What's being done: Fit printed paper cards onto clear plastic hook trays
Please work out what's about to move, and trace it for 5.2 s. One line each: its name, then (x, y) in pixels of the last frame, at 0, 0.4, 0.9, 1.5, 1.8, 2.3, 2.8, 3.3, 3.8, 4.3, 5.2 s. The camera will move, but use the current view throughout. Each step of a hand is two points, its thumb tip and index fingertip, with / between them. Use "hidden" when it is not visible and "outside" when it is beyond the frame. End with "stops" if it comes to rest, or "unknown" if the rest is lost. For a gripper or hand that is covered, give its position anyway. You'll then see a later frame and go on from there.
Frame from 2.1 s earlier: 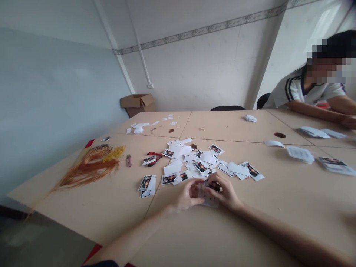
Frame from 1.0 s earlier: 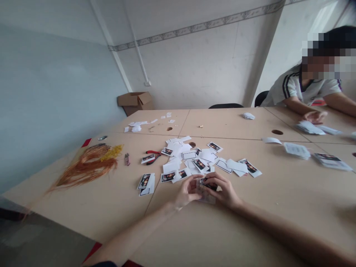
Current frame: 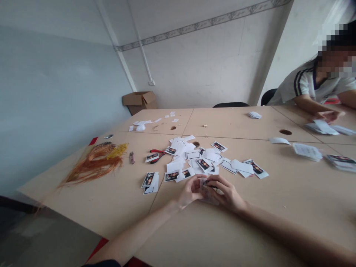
left hand: (208, 199)/(208, 178) (208, 198)/(207, 178) (209, 199)/(207, 179) (210, 199)/(208, 179) (209, 200)/(208, 179) (209, 200)/(208, 179) (209, 200)/(207, 178) (209, 200)/(207, 177) (209, 198)/(207, 178) (205, 188)/(207, 178) (204, 182)/(208, 180)
right hand: (211, 190)/(205, 187) (211, 190)/(205, 184) (211, 191)/(204, 182) (210, 191)/(204, 185) (210, 192)/(204, 185) (209, 192)/(204, 184) (208, 191)/(203, 183) (208, 191)/(201, 181) (208, 192)/(201, 181) (208, 192)/(202, 181) (207, 193)/(203, 186)

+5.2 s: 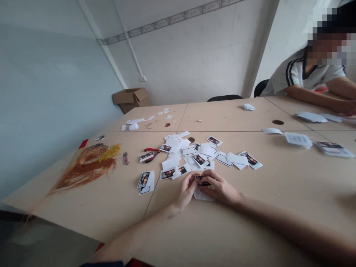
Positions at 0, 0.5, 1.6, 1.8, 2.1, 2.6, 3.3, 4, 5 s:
clear plastic hook tray with black printed card: (203, 188) (202, 192) (200, 193) (200, 195) (201, 197) (202, 198) (200, 195) (210, 189) (207, 189)
left hand: (200, 178)/(204, 176) (199, 178)/(204, 178) (195, 177)/(199, 180) (196, 178)/(200, 182) (198, 179)/(202, 184) (199, 180)/(203, 185) (197, 178)/(201, 181) (199, 174)/(204, 171) (197, 172)/(202, 169)
right hand: (204, 189)/(199, 182) (203, 191)/(197, 183) (210, 193)/(201, 190) (214, 196)/(204, 194) (214, 199)/(206, 198) (215, 202)/(208, 201) (215, 201)/(206, 198) (232, 207)/(221, 199) (230, 199)/(217, 193)

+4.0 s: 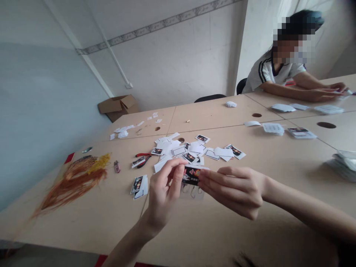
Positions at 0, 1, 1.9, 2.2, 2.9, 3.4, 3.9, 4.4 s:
clear plastic hook tray with black printed card: (192, 181) (190, 181) (188, 178) (189, 177) (193, 185) (194, 185) (197, 197) (200, 202)
left hand: (182, 169)/(187, 166) (181, 168)/(185, 165) (181, 166)/(186, 164) (180, 164)/(184, 162) (183, 169)/(188, 167) (185, 169)/(190, 168) (190, 179)/(193, 177) (185, 190)/(191, 187)
right hand: (211, 193)/(203, 188) (210, 187)/(199, 183) (207, 184)/(198, 181) (207, 186)/(198, 180) (215, 200)/(205, 196) (216, 210)/(205, 198) (227, 230)/(212, 214) (237, 227)/(218, 216)

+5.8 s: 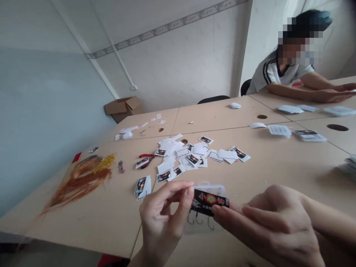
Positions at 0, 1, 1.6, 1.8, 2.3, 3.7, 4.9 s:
clear plastic hook tray with black printed card: (206, 208) (203, 205) (202, 205) (200, 203) (199, 199) (223, 179) (194, 169)
left hand: (188, 192)/(193, 188) (185, 197)/(189, 192) (186, 197)/(189, 191) (185, 195)/(188, 191) (184, 189)/(187, 185) (211, 196)/(206, 188) (197, 172)/(193, 161)

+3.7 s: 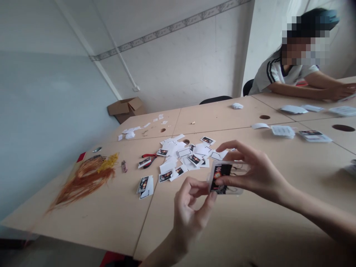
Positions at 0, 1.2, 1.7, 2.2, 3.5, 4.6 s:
clear plastic hook tray with black printed card: (225, 179) (196, 169) (198, 171) (199, 171) (205, 171) (199, 169)
left hand: (214, 195)/(208, 188) (199, 172)/(195, 161) (193, 170)/(194, 166) (195, 170)/(195, 167) (204, 176)/(195, 166) (199, 172)/(193, 168)
right hand: (218, 183)/(219, 156) (205, 165)/(202, 164) (204, 166)/(205, 172) (205, 166)/(207, 172) (208, 160)/(206, 166) (204, 172)/(203, 173)

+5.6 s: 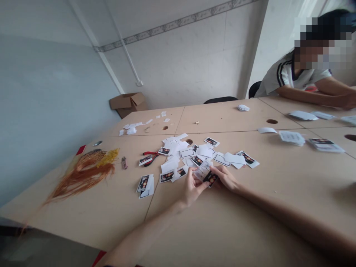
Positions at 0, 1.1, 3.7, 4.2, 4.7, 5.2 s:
clear plastic hook tray with black printed card: (205, 174) (203, 175) (210, 181) (209, 179) (209, 181) (210, 183)
left hand: (210, 183)/(200, 171) (209, 182)/(196, 165) unknown
right hand: (209, 167)/(216, 183) (208, 175)/(207, 178) (208, 169)/(212, 176) (210, 166)/(209, 173) (204, 186)/(206, 178) (210, 168)/(210, 179)

